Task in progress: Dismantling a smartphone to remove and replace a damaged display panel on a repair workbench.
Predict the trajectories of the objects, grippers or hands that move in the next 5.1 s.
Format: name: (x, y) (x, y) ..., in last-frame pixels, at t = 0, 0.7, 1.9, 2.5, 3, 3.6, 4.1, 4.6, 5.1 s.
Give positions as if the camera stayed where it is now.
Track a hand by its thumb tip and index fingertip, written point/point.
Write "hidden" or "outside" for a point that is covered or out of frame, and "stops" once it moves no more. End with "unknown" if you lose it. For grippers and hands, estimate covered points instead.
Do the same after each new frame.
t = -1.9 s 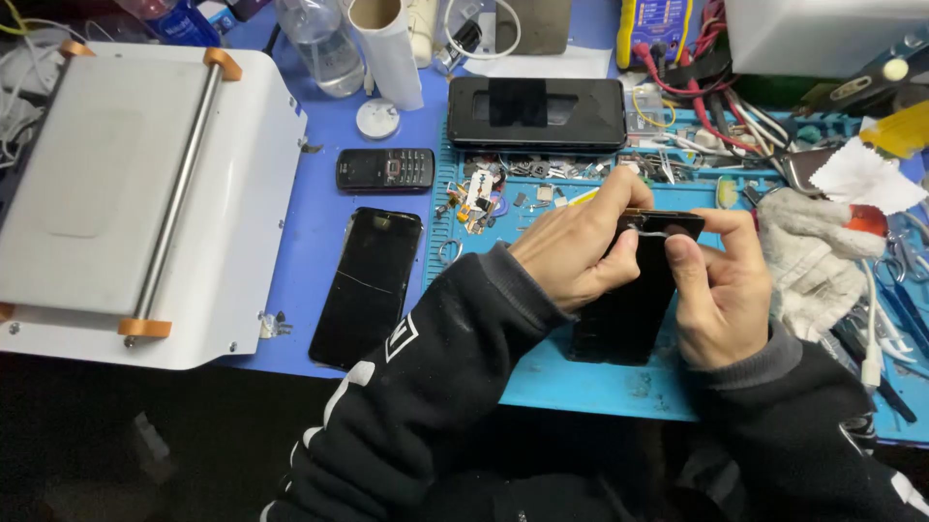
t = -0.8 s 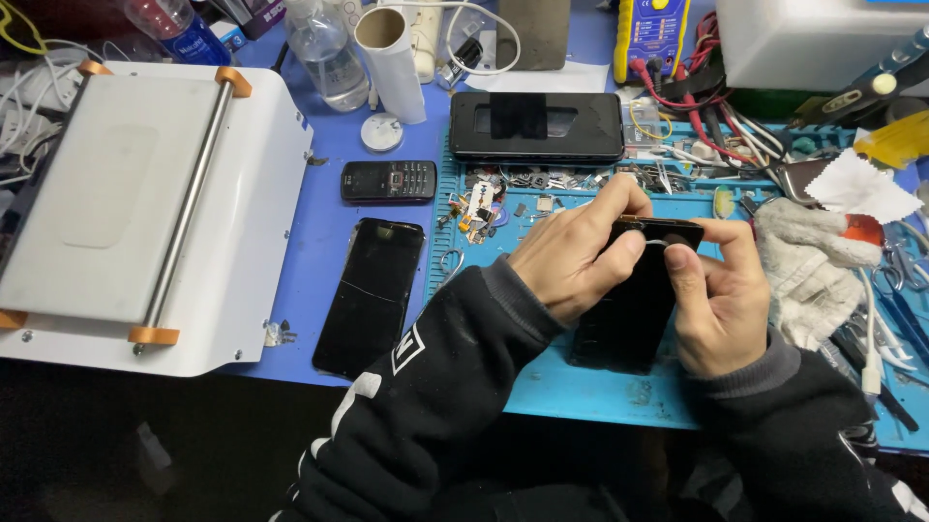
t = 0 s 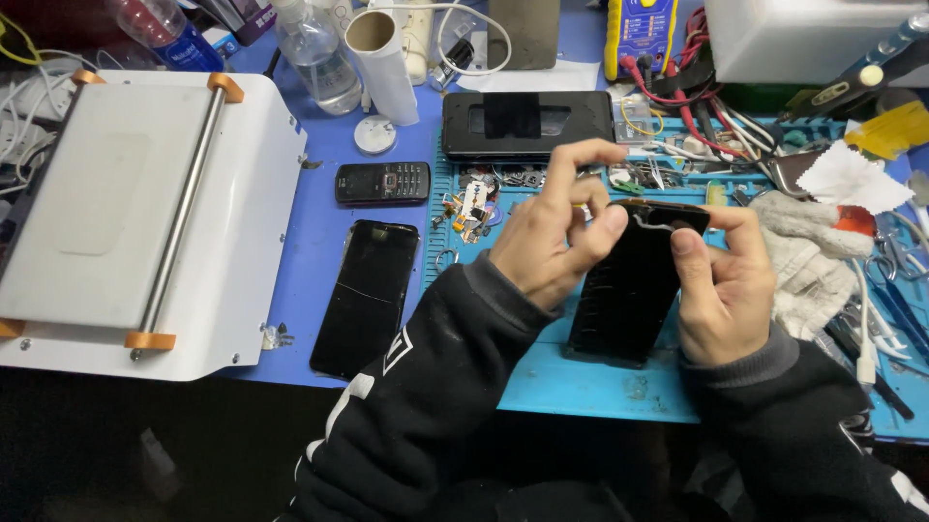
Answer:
left hand: (624, 215)/(614, 158) (636, 223)/(620, 215) (652, 228)/(626, 219) (653, 244)/(626, 223) (619, 242)/(630, 225) (627, 235)/(631, 226) (646, 224)/(637, 221) (630, 239)/(644, 207) (625, 234)/(632, 220)
right hand: (680, 240)/(693, 222) (668, 246)/(675, 225) (668, 251)/(678, 227) (666, 253)/(675, 230) (667, 253)/(678, 231) (668, 255)/(675, 233) (677, 250)/(684, 225) stops

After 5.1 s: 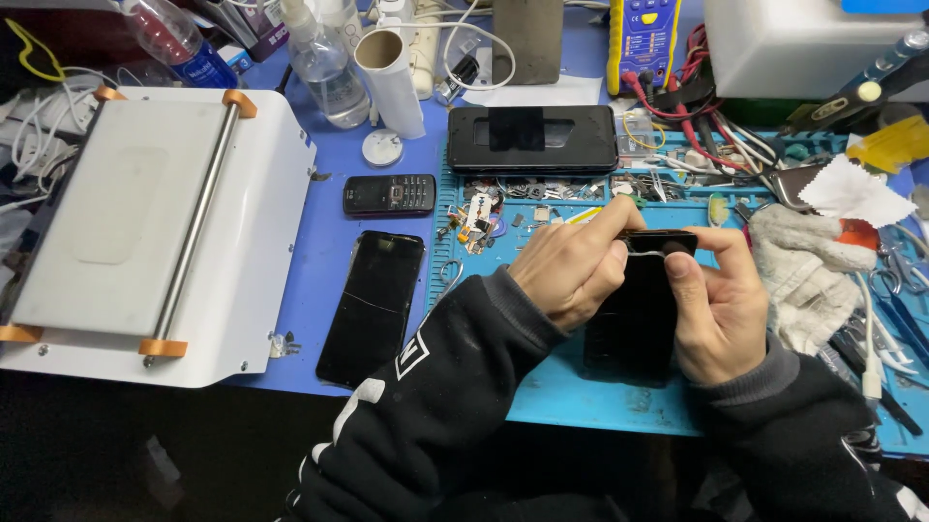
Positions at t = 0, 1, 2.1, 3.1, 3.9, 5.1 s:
left hand: (624, 248)/(631, 235) (635, 254)/(636, 237) (610, 205)/(621, 216) (618, 238)/(617, 211) (628, 243)/(619, 225) (657, 242)/(628, 244)
right hand: (676, 264)/(681, 241) (676, 265)/(682, 240) (694, 252)/(702, 239) (682, 256)/(694, 234) stops

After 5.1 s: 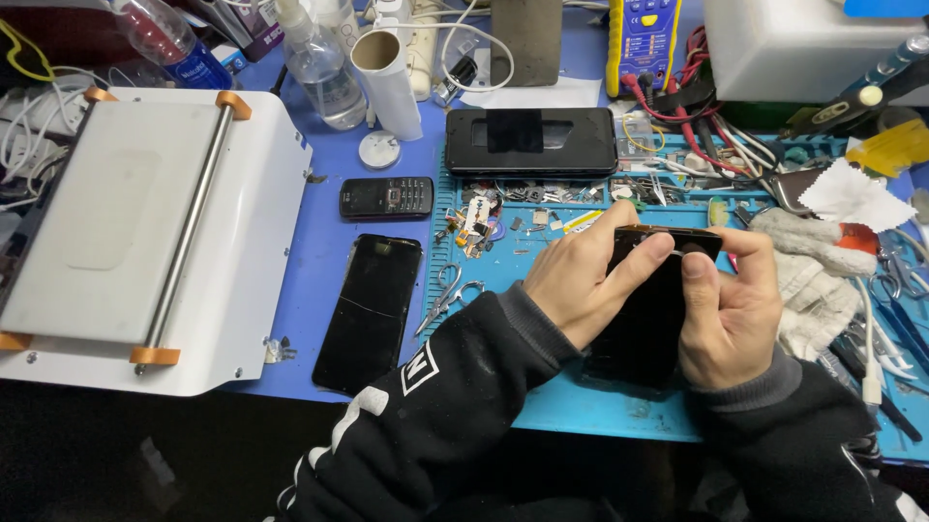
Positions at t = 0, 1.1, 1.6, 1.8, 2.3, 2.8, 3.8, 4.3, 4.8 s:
black smartphone with gold-edged frame: (649, 312) (652, 315) (652, 313) (652, 316) (655, 312) (657, 303) (650, 297) (653, 288) (653, 289)
left hand: (666, 246)/(635, 247) (645, 242)/(632, 228) (667, 248)/(639, 240) (658, 244)/(638, 234) (662, 257)/(635, 242) (650, 259)/(644, 222) (651, 246)/(640, 216) (649, 238)/(643, 215) (650, 245)/(640, 215)
right hand: (690, 264)/(704, 238) (695, 266)/(704, 238) (692, 265)/(707, 239) (692, 270)/(704, 241) (695, 261)/(708, 244) (705, 250)/(709, 234) (700, 242)/(667, 223) (676, 228)/(666, 206) (679, 228)/(665, 217)

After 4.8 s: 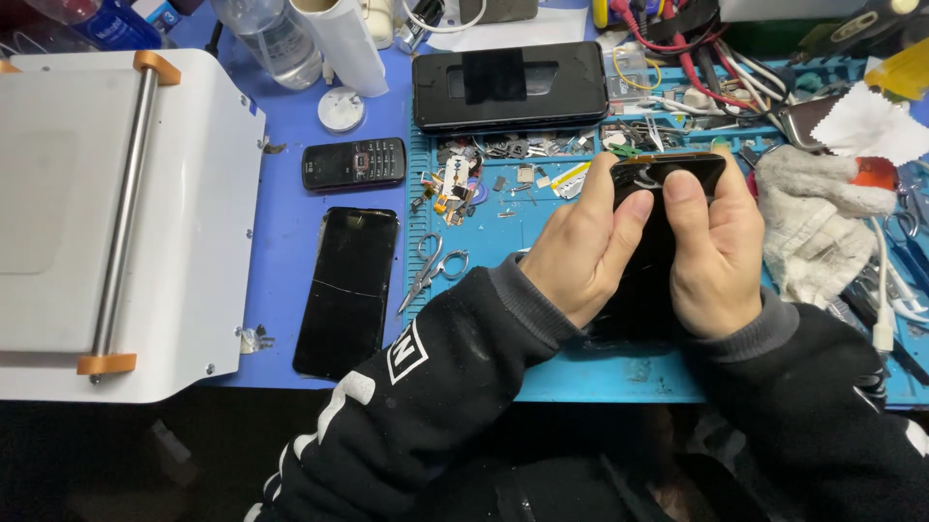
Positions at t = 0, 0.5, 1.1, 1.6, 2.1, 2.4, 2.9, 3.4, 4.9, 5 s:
black smartphone with gold-edged frame: (649, 252) (648, 256) (639, 261) (642, 258) (646, 264) (651, 260) (650, 262) (646, 260) (643, 252) (626, 232)
left hand: (645, 204)/(633, 168) (646, 208)/(634, 172) (634, 202)/(623, 171) (638, 205)/(626, 170) (645, 210)/(635, 170) (648, 214)/(631, 182) (647, 213)/(632, 181) (642, 208)/(630, 171) (634, 197)/(623, 170) (611, 177)/(600, 154)
right hand: (677, 181)/(661, 169) (683, 177)/(660, 175) (675, 191)/(657, 161) (679, 194)/(659, 160) (686, 202)/(671, 153) (711, 176)/(666, 170) (699, 184)/(670, 153) (686, 182)/(659, 166) (748, 173)/(657, 157) (735, 174)/(667, 209)

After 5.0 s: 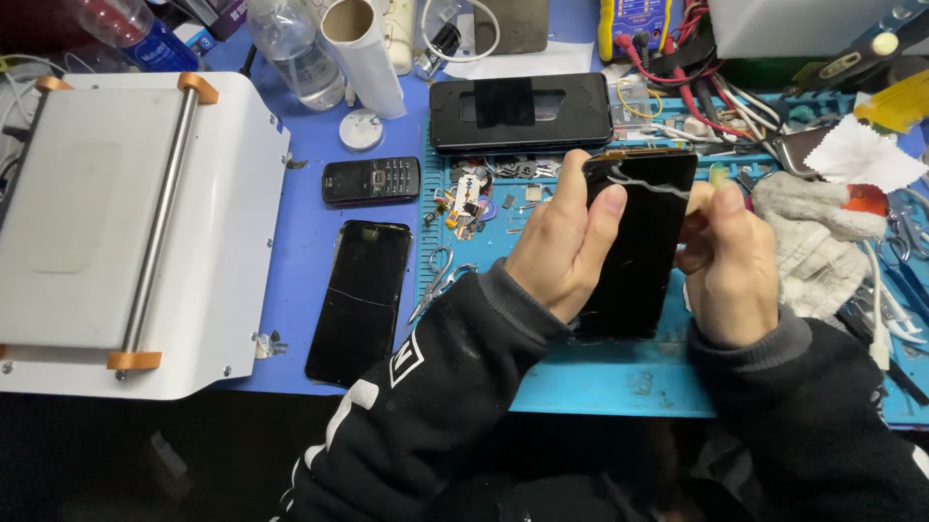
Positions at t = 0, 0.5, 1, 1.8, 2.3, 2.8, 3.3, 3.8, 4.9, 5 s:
black smartphone with gold-edged frame: (631, 246) (639, 267) (644, 264) (640, 268) (643, 270) (648, 270) (647, 272) (650, 270) (630, 252) (633, 257)
left hand: (618, 194)/(607, 172) (638, 212)/(630, 183) (642, 217)/(628, 186) (639, 214)/(625, 189) (641, 215)/(629, 191) (645, 220)/(631, 191) (644, 222)/(626, 191) (649, 223)/(633, 191) (618, 196)/(608, 178) (624, 202)/(611, 180)
right hand: (734, 194)/(670, 226) (684, 208)/(649, 178) (697, 199)/(653, 185) (690, 208)/(650, 187) (691, 210)/(653, 191) (699, 210)/(658, 194) (696, 206)/(654, 194) (703, 205)/(660, 185) (717, 195)/(649, 209) (710, 200)/(654, 216)

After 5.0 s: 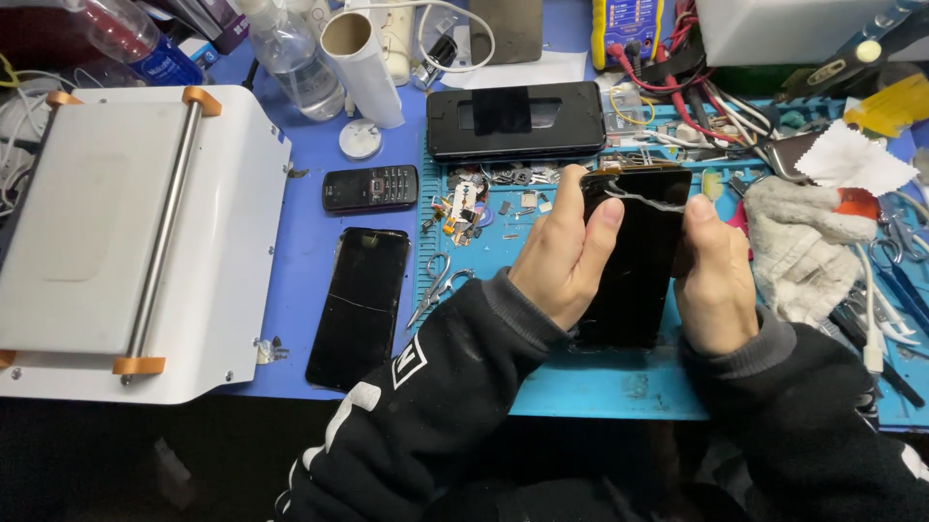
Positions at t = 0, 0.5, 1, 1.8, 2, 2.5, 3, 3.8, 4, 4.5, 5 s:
left hand: (617, 207)/(604, 185) (625, 214)/(609, 196) (628, 215)/(610, 198) (628, 214)/(607, 186) (634, 219)/(612, 194) (630, 215)/(609, 193) (628, 211)/(615, 187) (614, 203)/(630, 163) (615, 216)/(621, 174) (620, 195)/(613, 188) (634, 195)/(632, 177)
right hand: (702, 205)/(648, 220) (684, 213)/(639, 186) (686, 212)/(646, 190) (690, 210)/(646, 196) (700, 201)/(640, 194) (710, 202)/(655, 186) (695, 210)/(653, 175) (655, 219)/(641, 184) (660, 217)/(644, 178) (708, 205)/(657, 169) (664, 207)/(648, 188)

